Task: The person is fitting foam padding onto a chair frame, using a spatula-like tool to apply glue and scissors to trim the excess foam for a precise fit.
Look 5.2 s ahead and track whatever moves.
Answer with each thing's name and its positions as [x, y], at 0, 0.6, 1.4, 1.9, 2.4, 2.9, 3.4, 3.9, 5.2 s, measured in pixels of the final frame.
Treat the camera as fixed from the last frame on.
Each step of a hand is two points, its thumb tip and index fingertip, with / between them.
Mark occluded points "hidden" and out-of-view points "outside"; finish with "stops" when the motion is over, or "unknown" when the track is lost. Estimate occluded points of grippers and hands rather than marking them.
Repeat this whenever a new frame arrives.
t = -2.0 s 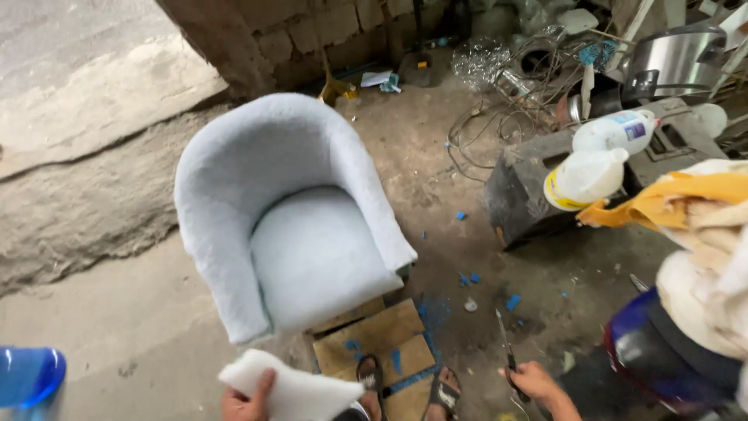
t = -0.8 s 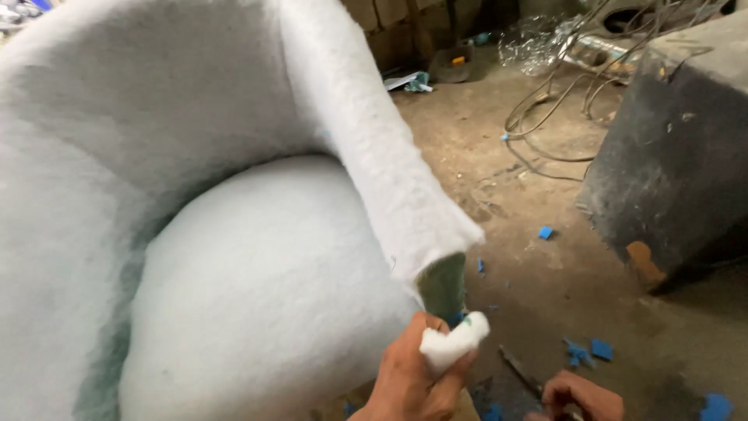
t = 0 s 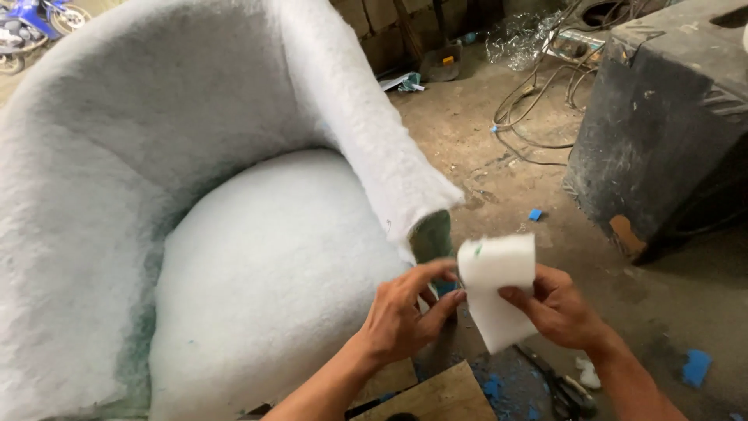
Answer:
white foam padding strip: [499, 287] [534, 281] [571, 231] [578, 248] [510, 275] [462, 259] [515, 262] [509, 372] [535, 386]
left hand: [460, 297]/[458, 267] [444, 357]/[464, 345] [409, 323]/[433, 297] [404, 326]/[417, 308] [400, 326]/[414, 314] [398, 323]/[408, 317] [395, 322]/[407, 314] [398, 323]/[417, 309] [395, 322]/[398, 321]
right hand: [506, 292]/[495, 276] [541, 288]/[530, 256] [595, 243]/[557, 217] [557, 269]/[571, 240] [484, 305]/[498, 266] [435, 284]/[445, 258] [461, 300]/[474, 271] [459, 299]/[450, 300] [474, 290]/[474, 288]

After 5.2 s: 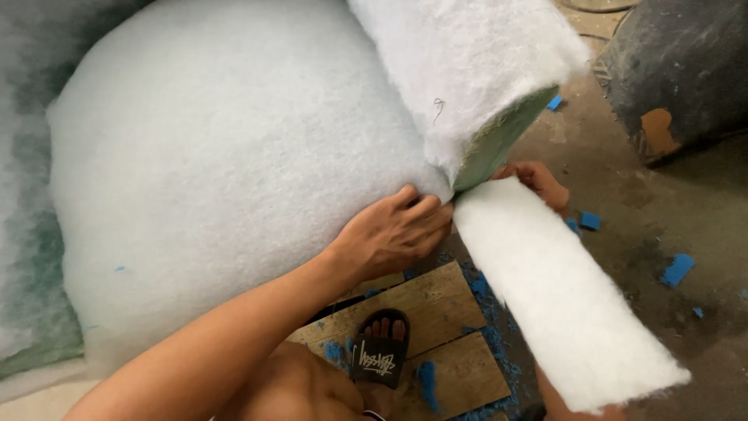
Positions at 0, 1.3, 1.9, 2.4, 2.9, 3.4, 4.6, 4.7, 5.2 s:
white foam padding strip: [561, 292] [479, 276] [538, 266] [568, 139] [456, 72] [514, 135] [539, 85] [544, 75] [542, 101]
left hand: [425, 233]/[430, 231] [437, 225]/[448, 201] [430, 227]/[417, 190] [458, 221]/[474, 184] [447, 215]/[476, 181] [433, 225]/[458, 192] [435, 208]/[443, 193] [437, 209]/[443, 194] [436, 214]/[438, 208]
right hand: [502, 187]/[502, 184] [529, 193]/[527, 185] [558, 238]/[562, 248] [581, 148]/[587, 181] [493, 189]/[509, 175] [540, 150]/[573, 116] [478, 121]/[625, 60] [478, 104]/[624, 38] [460, 167]/[551, 128]

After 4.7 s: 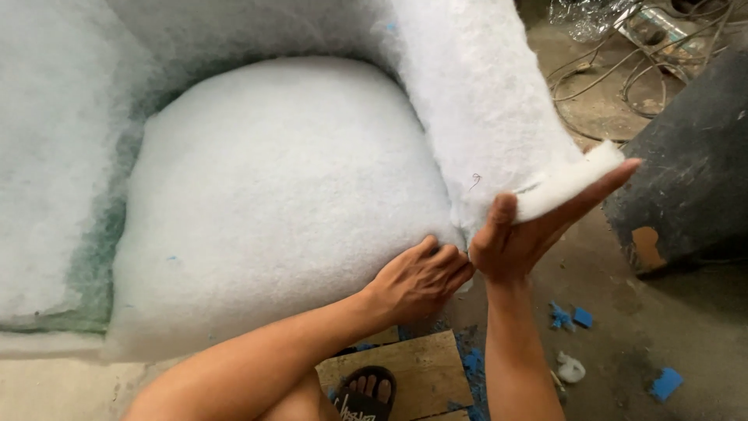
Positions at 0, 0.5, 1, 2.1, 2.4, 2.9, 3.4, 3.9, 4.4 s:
white foam padding strip: [561, 187] [557, 206] [534, 214] [534, 214] [534, 214] [486, 198] [530, 214] stops
large black-handled scissors: [537, 366] [537, 366] [537, 366] [537, 366] [537, 366] [537, 366] [518, 344] [516, 352] [514, 363]
left hand: [453, 278]/[460, 266] [451, 283]/[453, 278] [437, 286]/[479, 262] [457, 284]/[496, 259] [506, 330]/[511, 317] [481, 293]/[537, 251] [627, 225]/[625, 173] [729, 45]/outside [569, 72]/[556, 40]
right hand: [510, 198]/[622, 175] [485, 243]/[563, 227] outside [490, 259]/[557, 236] [573, 286]/[581, 259] [631, 316]/[601, 294] [542, 351]/[537, 352] [532, 384]/[547, 371] [540, 387]/[528, 384]

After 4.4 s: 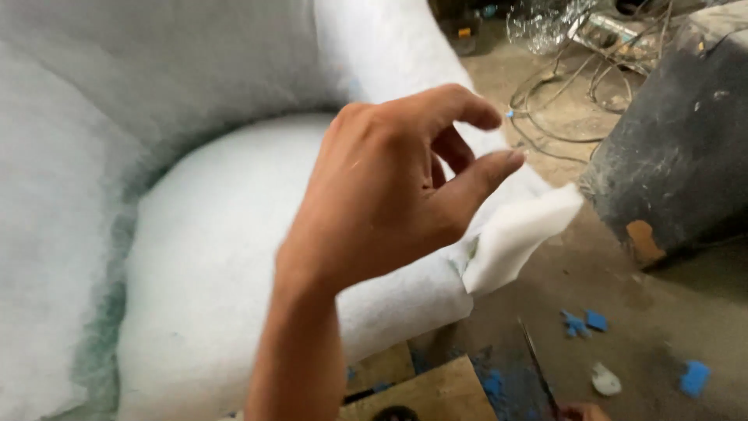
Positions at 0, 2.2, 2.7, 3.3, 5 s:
white foam padding strip: [518, 240] [512, 226] [500, 237] [496, 243] [509, 261]
large black-handled scissors: [541, 380] [432, 302] [395, 263] [408, 245] [488, 325]
left hand: [508, 155]/[493, 125] [499, 220]/[486, 224] [493, 214]/[494, 208] [492, 227]/[484, 227] [384, 273]/[392, 271]
right hand: [573, 402]/[560, 401] [389, 359]/[391, 294] [354, 300]/[352, 310] [361, 272]/[352, 283] outside/[495, 392]

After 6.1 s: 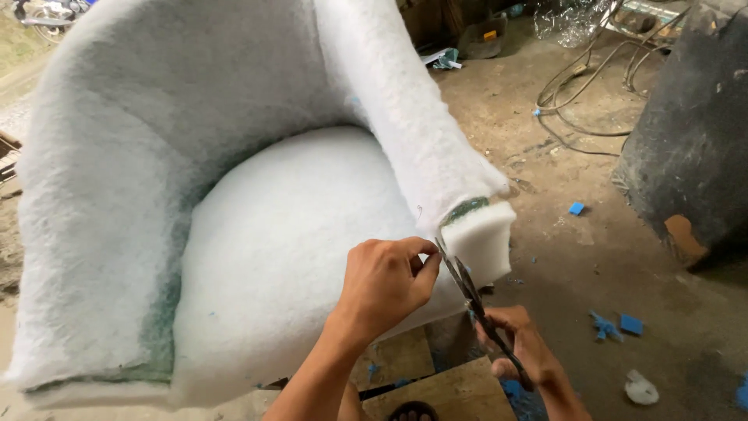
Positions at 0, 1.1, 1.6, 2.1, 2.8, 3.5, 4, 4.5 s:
white foam padding strip: [479, 243] [479, 243] [517, 259] [499, 271] [495, 240] [513, 219] [490, 258] [490, 258]
large black-handled scissors: [473, 304] [475, 328] hidden hidden [638, 328] [651, 316] [632, 292] outside
left hand: [435, 260]/[435, 258] [406, 247]/[396, 261] [499, 222]/[511, 220] [535, 215]/[524, 225] [532, 318]/[546, 303] [553, 265]/[576, 250] [467, 326]/[458, 355] [454, 284]/[460, 299]
right hand: [495, 364]/[485, 347] [496, 384]/[492, 362] [570, 336]/[557, 325] [508, 234]/[501, 221] [612, 371]/[621, 373] [635, 365]/[619, 355] [675, 300]/[668, 351] unknown

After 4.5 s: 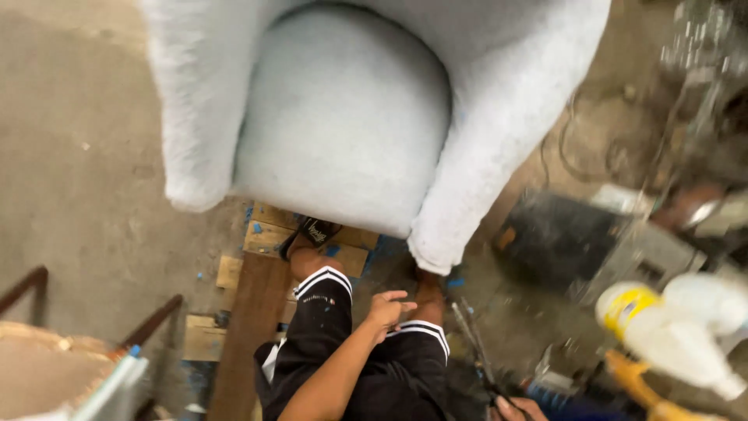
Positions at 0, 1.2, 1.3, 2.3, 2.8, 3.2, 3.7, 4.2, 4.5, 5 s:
white foam padding strip: [432, 264] [432, 264] [432, 264] [427, 271] [424, 272] [421, 263] [420, 272] [420, 273] [417, 260] [418, 268]
large black-handled scissors: [479, 353] [497, 297] [502, 294] [461, 310] [457, 322] [449, 317] [448, 320] [437, 320] stops
left hand: [411, 309]/[407, 297] [450, 275]/[459, 264] [445, 293]/[458, 279] [436, 265]/[444, 262] [440, 269]/[445, 266] [441, 257]/[443, 252] [444, 269]/[448, 263] [443, 269]/[445, 263] [444, 255]/[447, 248] [450, 265]/[453, 261]
right hand: [498, 399]/[496, 411] [496, 298]/[531, 284] [500, 297]/[529, 281] [466, 316]/[473, 303] [462, 326]/[475, 313] [453, 326]/[463, 308] [449, 324]/[455, 314] [440, 327]/[446, 312] [444, 322]/[446, 308] [443, 321]/[445, 313]

